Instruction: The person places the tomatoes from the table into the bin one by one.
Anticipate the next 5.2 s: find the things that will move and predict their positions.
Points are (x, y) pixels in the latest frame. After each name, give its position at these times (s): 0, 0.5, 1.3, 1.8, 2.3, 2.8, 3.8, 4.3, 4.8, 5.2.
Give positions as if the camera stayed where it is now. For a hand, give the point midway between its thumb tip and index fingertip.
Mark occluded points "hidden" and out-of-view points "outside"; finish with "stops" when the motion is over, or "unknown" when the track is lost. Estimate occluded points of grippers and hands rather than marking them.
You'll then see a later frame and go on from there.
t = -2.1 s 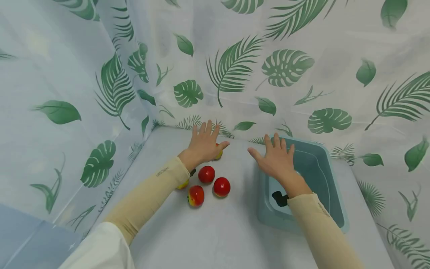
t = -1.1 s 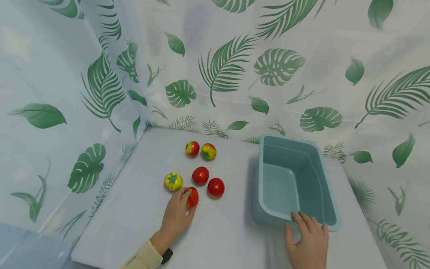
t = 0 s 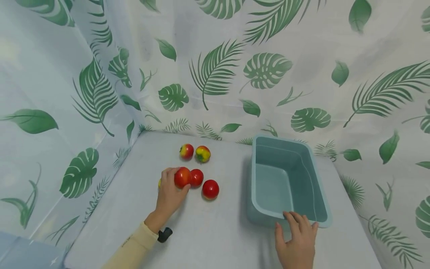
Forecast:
red and yellow tomato: (182, 177) (188, 147) (249, 165) (265, 172) (286, 210) stops
red and yellow tomato: (210, 189) (210, 189) (210, 189) (210, 189) (210, 189) (210, 189) (212, 188) (214, 178) (214, 147) (224, 148)
left hand: (192, 177) (195, 144) (255, 160) (273, 169) (276, 172) (254, 166) (223, 189) (223, 177) (222, 146) (232, 147)

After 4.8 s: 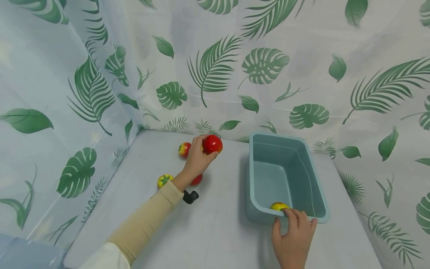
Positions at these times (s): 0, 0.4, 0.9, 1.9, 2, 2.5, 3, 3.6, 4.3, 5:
red and yellow tomato: (212, 145) (222, 146) (259, 162) (269, 205) stops
red and yellow tomato: (196, 179) (196, 179) (196, 179) (196, 179) (196, 179) (196, 179) (198, 174) (197, 176) (206, 165) (208, 147)
left hand: (220, 144) (230, 145) (267, 160) (272, 168) (269, 167) (245, 162) (209, 170) (206, 176) (214, 165) (216, 146)

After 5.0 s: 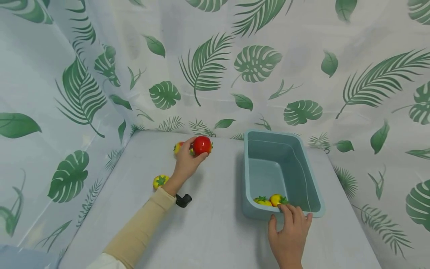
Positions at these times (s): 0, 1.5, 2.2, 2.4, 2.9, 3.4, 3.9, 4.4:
red and yellow tomato: (202, 146) (267, 173) (270, 187) stops
yellow-topped red tomato: (161, 182) (161, 182) (161, 182) (161, 182) (164, 182) (165, 173) (166, 147) (169, 142)
left hand: (210, 145) (274, 173) (218, 165) (192, 168) (174, 179) (174, 170) (176, 145) (177, 138)

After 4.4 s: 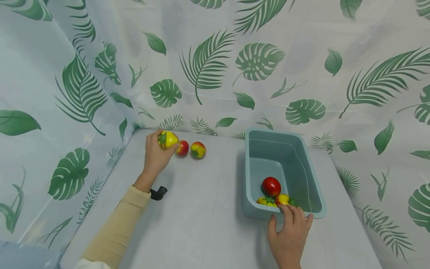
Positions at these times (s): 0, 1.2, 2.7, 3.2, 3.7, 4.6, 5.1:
yellow-topped red tomato: (169, 140) (225, 144) (267, 172) (254, 164) stops
left hand: (178, 137) (235, 140) (279, 171) (270, 166) (225, 149) (206, 150) (208, 149)

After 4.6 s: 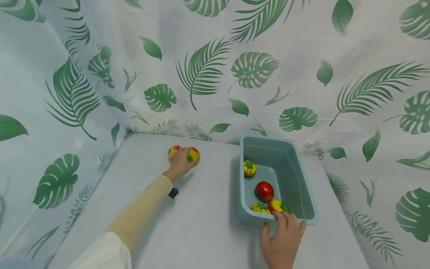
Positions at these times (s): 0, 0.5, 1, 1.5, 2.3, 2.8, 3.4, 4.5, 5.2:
red and yellow tomato: (192, 155) (194, 155) (194, 158) (193, 160) (195, 140) (204, 137) (227, 144) (259, 167) (265, 172)
left hand: (201, 156) (203, 155) (202, 155) (203, 158) (204, 137) (213, 134) (236, 141) (268, 164) (274, 170)

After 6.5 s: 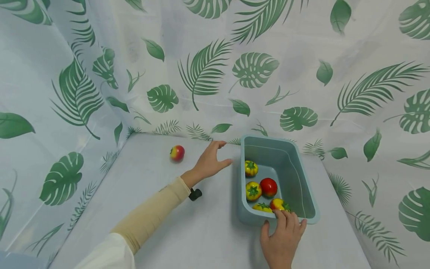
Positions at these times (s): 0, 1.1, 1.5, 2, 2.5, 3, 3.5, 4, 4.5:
red and yellow tomato: (177, 153) (177, 153) (180, 152) (178, 152) (178, 153) (180, 141) (190, 135) (216, 147) (239, 157)
left hand: (236, 151) (195, 145) (192, 153) (187, 153) (186, 153) (188, 141) (198, 134) (223, 144) (247, 154)

